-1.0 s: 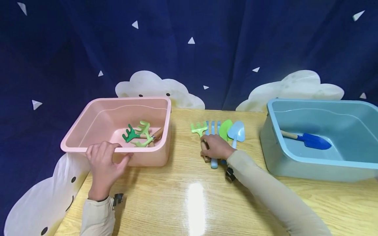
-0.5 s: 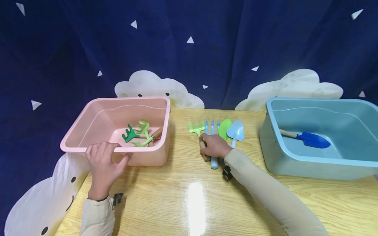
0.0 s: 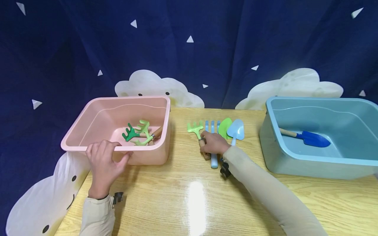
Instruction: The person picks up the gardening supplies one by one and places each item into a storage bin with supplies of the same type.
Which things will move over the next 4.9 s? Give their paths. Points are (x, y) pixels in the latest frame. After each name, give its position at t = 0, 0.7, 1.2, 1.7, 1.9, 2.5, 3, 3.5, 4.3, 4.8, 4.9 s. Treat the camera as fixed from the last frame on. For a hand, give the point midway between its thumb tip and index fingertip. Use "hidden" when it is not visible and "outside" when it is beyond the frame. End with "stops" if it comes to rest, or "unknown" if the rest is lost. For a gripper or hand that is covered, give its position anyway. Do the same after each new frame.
light green hand rake with wooden handle: (199, 137) (198, 138) (198, 140) (199, 140) (198, 140) (198, 141) (198, 140) (199, 134) (200, 123) stops
right hand: (202, 142) (202, 141) (203, 147) (204, 148) (203, 148) (203, 148) (204, 147) (204, 142) (207, 135) stops

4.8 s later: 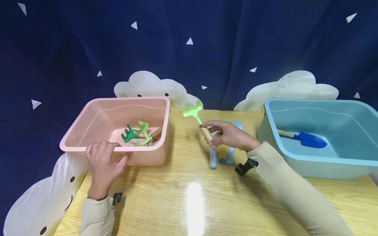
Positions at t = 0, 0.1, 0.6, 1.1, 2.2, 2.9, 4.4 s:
light green hand rake with wooden handle: (200, 122) (199, 122) (198, 118) (195, 116) (156, 118) (151, 110) (130, 111)
right hand: (208, 134) (209, 134) (208, 132) (205, 130) (173, 132) (167, 122) (144, 121)

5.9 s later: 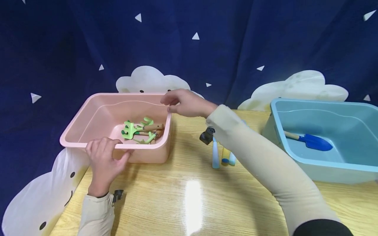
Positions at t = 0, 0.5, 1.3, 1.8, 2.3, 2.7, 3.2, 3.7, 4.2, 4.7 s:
right hand: (167, 106) (192, 107) (218, 126) (221, 136) (220, 143) (219, 145) (218, 146) (214, 148) (214, 147) (210, 145)

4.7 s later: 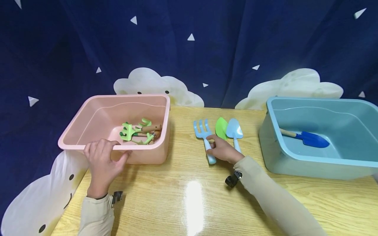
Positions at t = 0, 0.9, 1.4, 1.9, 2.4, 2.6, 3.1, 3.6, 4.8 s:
light blue garden fork: (206, 142) (205, 144) (204, 145) (204, 146) (204, 145) (205, 145) (203, 141) (203, 135) (201, 127)
right hand: (208, 145) (209, 150) (209, 151) (209, 152) (209, 151) (209, 151) (208, 148) (209, 142) (209, 135)

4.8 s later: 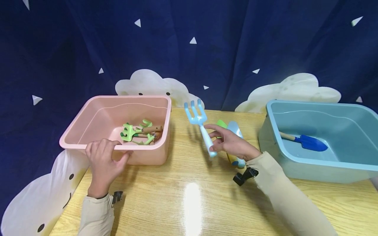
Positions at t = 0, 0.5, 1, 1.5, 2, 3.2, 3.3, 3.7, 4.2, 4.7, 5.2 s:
light blue garden fork: (202, 128) (206, 120) (206, 115) (201, 113) (188, 117) (181, 109) (179, 109) (167, 105) (153, 105) (140, 109) (136, 111)
right hand: (209, 137) (213, 130) (214, 127) (208, 126) (197, 128) (191, 120) (189, 119) (177, 115) (162, 115) (150, 117) (146, 118)

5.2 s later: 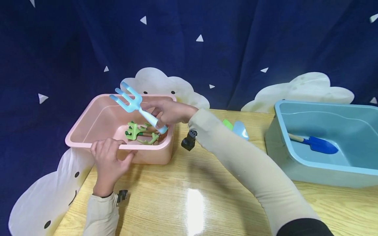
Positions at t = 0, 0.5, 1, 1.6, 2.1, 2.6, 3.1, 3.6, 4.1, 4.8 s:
light blue garden fork: (141, 110) (138, 115) (136, 115) (147, 139) stops
left hand: (131, 146) (132, 147) (131, 146) (132, 146) (132, 146) (132, 147) (131, 146) (132, 146) (132, 146) (144, 144)
right hand: (151, 118) (147, 123) (149, 119) (165, 108) (205, 107) (230, 123) (239, 130) (240, 136) (243, 136) (265, 142)

